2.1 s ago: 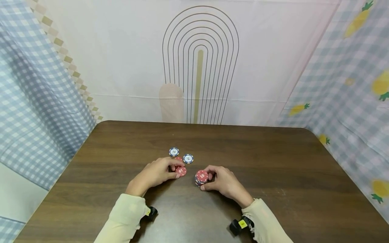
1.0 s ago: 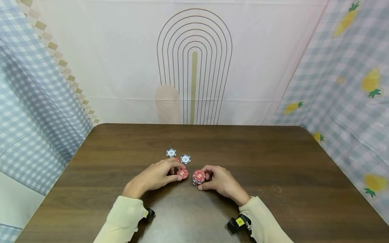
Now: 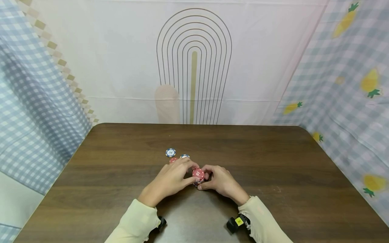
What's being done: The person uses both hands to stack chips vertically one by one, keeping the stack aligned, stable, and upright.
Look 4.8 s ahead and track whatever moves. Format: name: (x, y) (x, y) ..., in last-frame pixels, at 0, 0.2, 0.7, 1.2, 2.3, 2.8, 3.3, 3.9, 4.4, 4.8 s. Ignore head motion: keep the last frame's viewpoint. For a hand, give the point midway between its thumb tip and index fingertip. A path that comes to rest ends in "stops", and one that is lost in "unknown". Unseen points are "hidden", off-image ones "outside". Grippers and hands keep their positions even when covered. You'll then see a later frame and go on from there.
red poker chip: (174, 161) (174, 161) (174, 161) (174, 161) (175, 162) (175, 163) (173, 166) (181, 167) (189, 172) (194, 171)
left hand: (200, 173) (200, 174) (199, 175) (189, 163) (177, 162) (178, 164) (175, 166) (182, 168) (190, 172) (195, 172)

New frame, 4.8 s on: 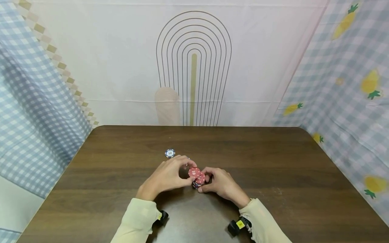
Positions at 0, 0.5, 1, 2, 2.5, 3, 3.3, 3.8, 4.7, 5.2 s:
left hand: (196, 174) (199, 175) (201, 177) (187, 167) (169, 155) (170, 152) (171, 153) stops

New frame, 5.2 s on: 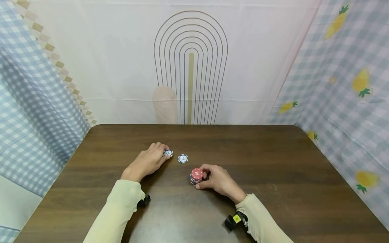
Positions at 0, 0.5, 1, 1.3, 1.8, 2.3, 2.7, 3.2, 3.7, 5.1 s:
blue and white poker chip: (168, 154) (177, 157) (193, 166) (194, 171) (198, 173) stops
left hand: (170, 153) (179, 155) (193, 159) (194, 160) (199, 169) (200, 174) (197, 164) (184, 156) (186, 158) (188, 162)

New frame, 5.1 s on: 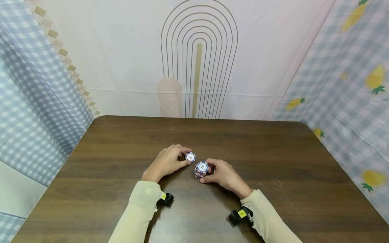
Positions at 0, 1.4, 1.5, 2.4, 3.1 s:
blue and white poker chip: (190, 157) (198, 161) (199, 162) (205, 166) (205, 166)
left hand: (193, 157) (200, 163) (200, 163) (206, 167) (208, 168)

